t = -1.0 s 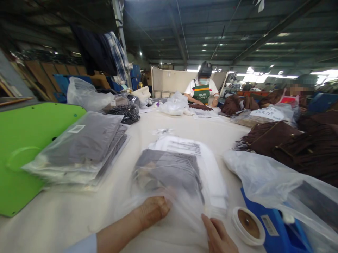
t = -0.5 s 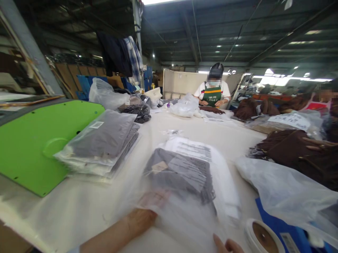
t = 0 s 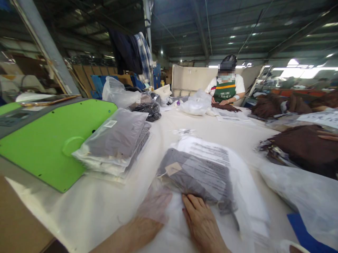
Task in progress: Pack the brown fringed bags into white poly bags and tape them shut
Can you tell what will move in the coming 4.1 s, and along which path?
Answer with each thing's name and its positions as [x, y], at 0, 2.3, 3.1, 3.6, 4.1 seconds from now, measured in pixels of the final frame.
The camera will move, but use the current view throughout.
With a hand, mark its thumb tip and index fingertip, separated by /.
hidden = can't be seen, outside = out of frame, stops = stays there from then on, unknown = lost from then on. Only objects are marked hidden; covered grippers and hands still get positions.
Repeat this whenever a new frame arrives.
white poly bag with brown handbag inside: [194, 184] [189, 236] [182, 230] [188, 237] [181, 242]
left hand: [162, 221]/[172, 202] [175, 247]/[175, 247] [183, 235]/[194, 225] [186, 240]/[194, 226] [189, 244]/[196, 228]
right hand: [184, 208]/[181, 197] outside outside unknown

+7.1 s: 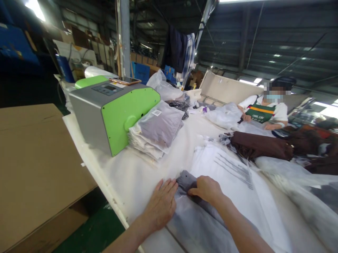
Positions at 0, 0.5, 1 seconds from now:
white poly bag with brown handbag inside: [203, 218] [199, 216] [205, 163]
right hand: [191, 191]/[197, 188] [216, 214]/[210, 204] [229, 176]/[231, 179]

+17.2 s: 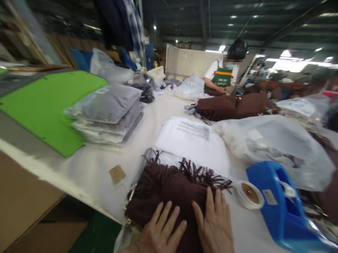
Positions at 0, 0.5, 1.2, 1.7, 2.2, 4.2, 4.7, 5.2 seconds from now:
brown fringed handbag: [174, 200] [172, 190] [175, 192] [172, 187] [172, 188] [175, 191] [178, 189] [183, 193]
left hand: [172, 235]/[185, 225] [138, 167]/[147, 161] [104, 192]/[115, 181] [97, 189]/[107, 185] [116, 179]/[112, 178] [122, 208]/[123, 208] [136, 194]/[134, 197] [144, 179]/[145, 174]
right hand: [199, 209]/[203, 194] [162, 204]/[165, 188] [161, 205]/[164, 189] [158, 210]/[159, 197] [159, 212]/[159, 198] unknown

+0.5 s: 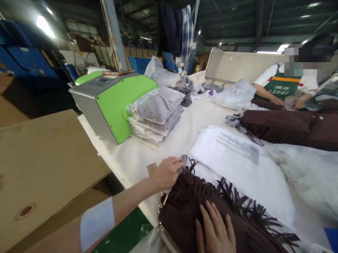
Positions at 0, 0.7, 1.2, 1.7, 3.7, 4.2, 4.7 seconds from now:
brown fringed handbag: [211, 214] [213, 217] [210, 210] [210, 212] [218, 219] [220, 217] [223, 224]
left hand: [175, 173]/[184, 169] [145, 188]/[155, 180] [138, 181]/[146, 180] [152, 176]/[149, 174] [159, 211]/[160, 212] [172, 201]/[170, 204] [178, 187]/[180, 182]
right hand: [196, 224]/[200, 207] [196, 226]/[200, 208] [192, 230]/[193, 215] [193, 232]/[193, 216] unknown

